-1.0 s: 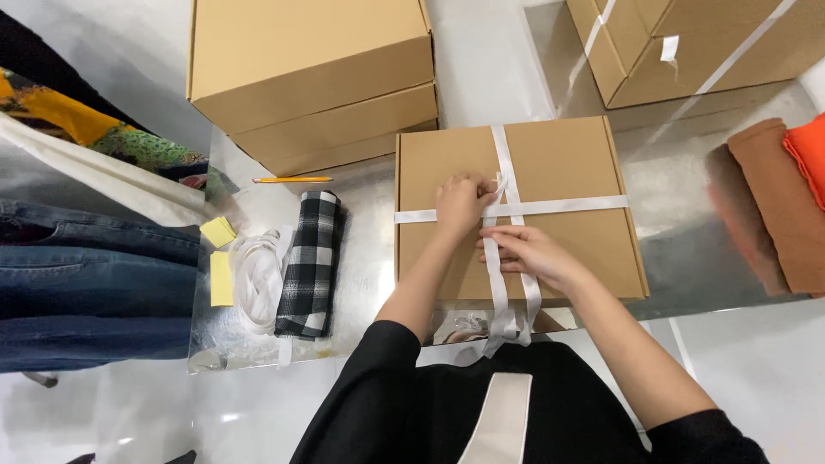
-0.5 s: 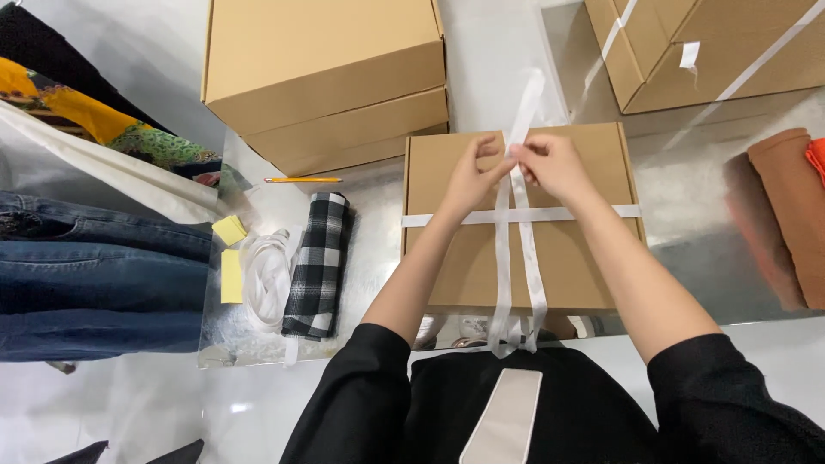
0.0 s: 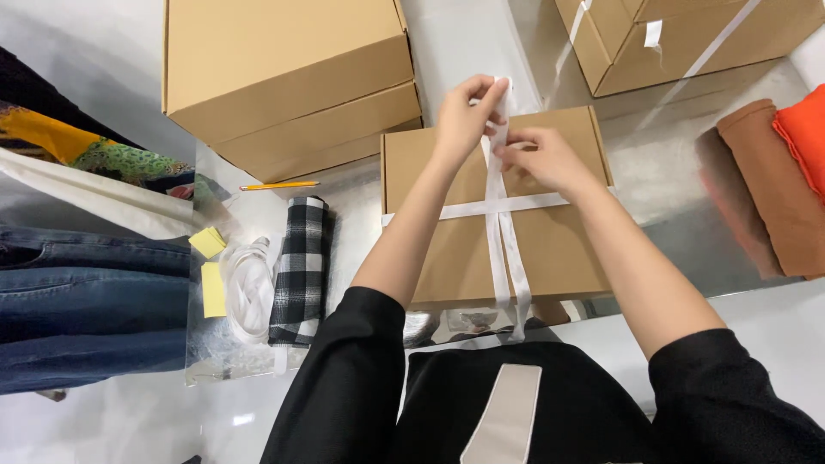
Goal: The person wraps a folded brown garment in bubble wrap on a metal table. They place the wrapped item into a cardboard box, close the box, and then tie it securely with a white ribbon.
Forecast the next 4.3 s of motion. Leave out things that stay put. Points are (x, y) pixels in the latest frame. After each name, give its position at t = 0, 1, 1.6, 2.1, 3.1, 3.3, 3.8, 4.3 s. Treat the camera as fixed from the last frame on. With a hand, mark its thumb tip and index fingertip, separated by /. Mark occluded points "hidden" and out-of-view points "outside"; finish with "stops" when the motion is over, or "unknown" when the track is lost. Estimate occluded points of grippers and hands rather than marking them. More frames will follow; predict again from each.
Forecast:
white ribbon: (496, 200) (490, 201) (492, 211) (488, 220) (489, 224) (487, 221) stops
left hand: (505, 81)/(503, 98) (484, 196)/(468, 167) (479, 227)/(477, 218) (474, 309)/(494, 263) (493, 240)/(490, 237) (493, 239)/(489, 238) (491, 241)/(488, 240) (497, 234)/(489, 234)
right hand: (495, 147)/(493, 153) (479, 94)/(475, 85) (501, 247)/(516, 247) (508, 266)/(509, 268) (508, 260)/(509, 271) (488, 181)/(494, 179) (475, 154)/(481, 154) (466, 171)/(468, 174)

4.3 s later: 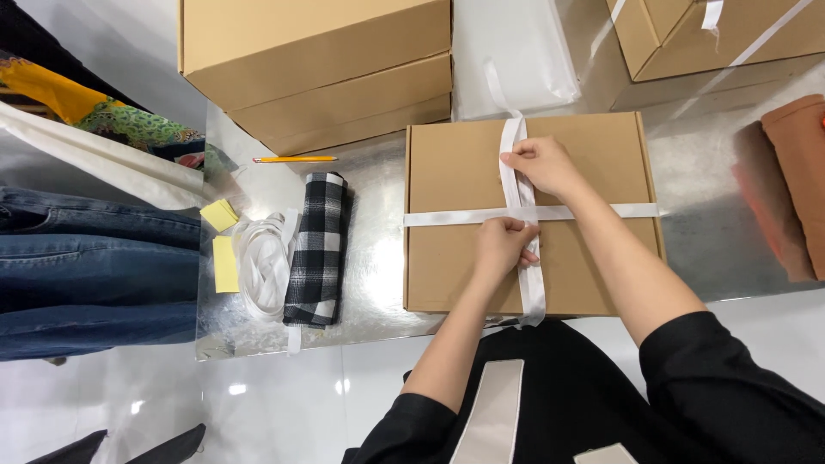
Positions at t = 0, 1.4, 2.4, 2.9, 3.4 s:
white ribbon: (522, 211) (537, 238) (534, 242) stops
left hand: (538, 229)/(526, 228) (513, 249)/(530, 242) (504, 248)/(530, 245) (501, 251)/(530, 243) (502, 253)/(532, 237)
right hand: (507, 159)/(508, 163) (594, 207)/(590, 214) (563, 260)/(569, 258) (560, 229)/(565, 259) (568, 255)/(576, 269)

